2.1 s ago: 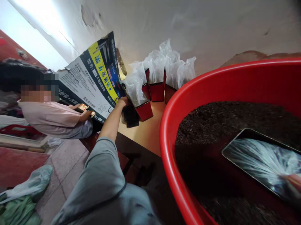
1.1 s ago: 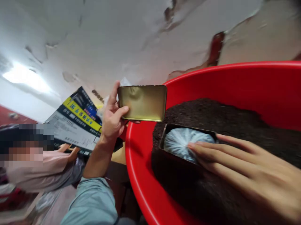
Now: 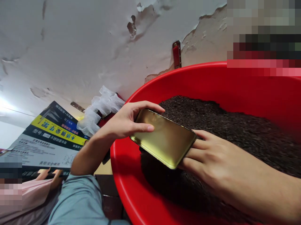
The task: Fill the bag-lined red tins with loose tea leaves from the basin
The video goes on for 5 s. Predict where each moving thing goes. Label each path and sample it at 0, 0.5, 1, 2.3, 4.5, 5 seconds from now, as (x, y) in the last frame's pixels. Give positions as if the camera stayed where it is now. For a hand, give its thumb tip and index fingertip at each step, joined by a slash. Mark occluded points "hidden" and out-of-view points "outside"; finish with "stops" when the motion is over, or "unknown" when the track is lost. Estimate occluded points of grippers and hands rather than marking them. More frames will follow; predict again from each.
black tin lid with gold inside: (164, 137) (166, 144) (157, 122) (174, 147) hidden hidden
bag-lined red tin: (158, 160) (156, 162) (161, 153) (174, 172) hidden hidden
left hand: (161, 132)/(164, 113) (165, 139)/(162, 120) (138, 134)/(134, 128) (171, 175)/(174, 130) (219, 169)/(249, 167) (201, 162)/(229, 159)
right hand: (181, 159)/(182, 167) (182, 157)/(182, 167) (187, 162)/(171, 159) (181, 156)/(172, 121) unknown

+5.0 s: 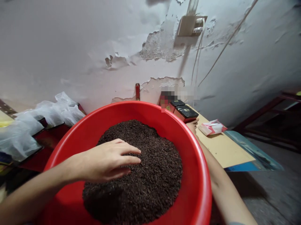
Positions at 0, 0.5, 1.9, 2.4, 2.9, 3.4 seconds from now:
bag-lined red tin: hidden hidden (119, 126) (139, 130) stops
left hand: (128, 167)/(141, 164) (67, 139)/(77, 129) (39, 153)/(45, 151) (124, 106)/(130, 105) (138, 102)/(139, 99) (143, 104)/(140, 100)

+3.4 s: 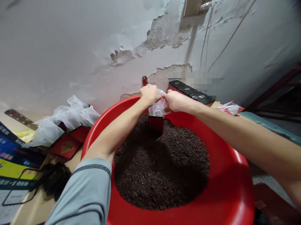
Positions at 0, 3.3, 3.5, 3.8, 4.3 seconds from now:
bag-lined red tin: (157, 120) (156, 118) (158, 120) (159, 119) (158, 108)
right hand: (165, 110)/(163, 104) (166, 130)/(163, 124) (171, 123)/(165, 114) (168, 116)/(164, 112) (168, 110)/(169, 106)

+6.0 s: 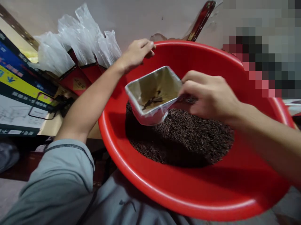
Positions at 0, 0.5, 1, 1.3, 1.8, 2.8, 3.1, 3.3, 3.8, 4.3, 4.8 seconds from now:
bag-lined red tin: (151, 97) (128, 95) (133, 90) (135, 90) (140, 92) (142, 92) stops
left hand: (153, 44)/(157, 53) (140, 55)/(143, 65) (138, 48)/(142, 60) (144, 48)/(145, 61) (149, 59)/(149, 61) (149, 64)/(151, 62) (150, 64)/(151, 63) (149, 61)/(149, 62) (149, 63)/(150, 64) stops
right hand: (172, 101)/(178, 97) (138, 85)/(137, 83) (150, 78)/(146, 59) (155, 106)/(150, 85) (153, 110)/(149, 95) (170, 84)/(168, 71) (161, 70)/(157, 52) (150, 69)/(147, 50) (145, 70)/(142, 65) (165, 117)/(158, 95) (164, 124)/(155, 107)

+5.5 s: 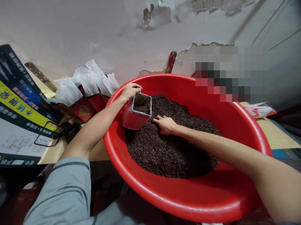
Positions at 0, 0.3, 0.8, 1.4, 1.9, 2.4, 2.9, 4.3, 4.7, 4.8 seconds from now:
left hand: (141, 90)/(142, 89) (141, 90)/(143, 89) (147, 88)/(145, 90) (143, 90)/(145, 90) (143, 90)/(145, 91) (136, 90)/(139, 91) (137, 89)/(140, 89) (141, 88)/(141, 87) (139, 88)/(142, 88) (137, 90)/(141, 89)
right hand: (160, 131)/(153, 122) (160, 129)/(154, 119) (160, 108)/(155, 97) (139, 95)/(136, 88) (175, 121)/(165, 103) (184, 147)/(167, 126) (183, 142)/(169, 129) (135, 94)/(131, 88) (138, 83)/(137, 79) (147, 99)/(145, 89)

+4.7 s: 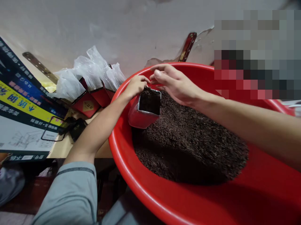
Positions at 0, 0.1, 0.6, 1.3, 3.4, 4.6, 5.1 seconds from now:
left hand: (148, 82)/(152, 82) (145, 84)/(150, 83) (144, 84)/(149, 83) (144, 85)/(150, 84) (142, 80)/(145, 84) (149, 81)/(151, 82) (151, 82)/(152, 83)
right hand: (150, 76)/(147, 71) (159, 97)/(156, 83) (173, 150)/(154, 133) (172, 127)/(162, 118) (136, 106)/(133, 103) (166, 121)/(162, 104) unknown

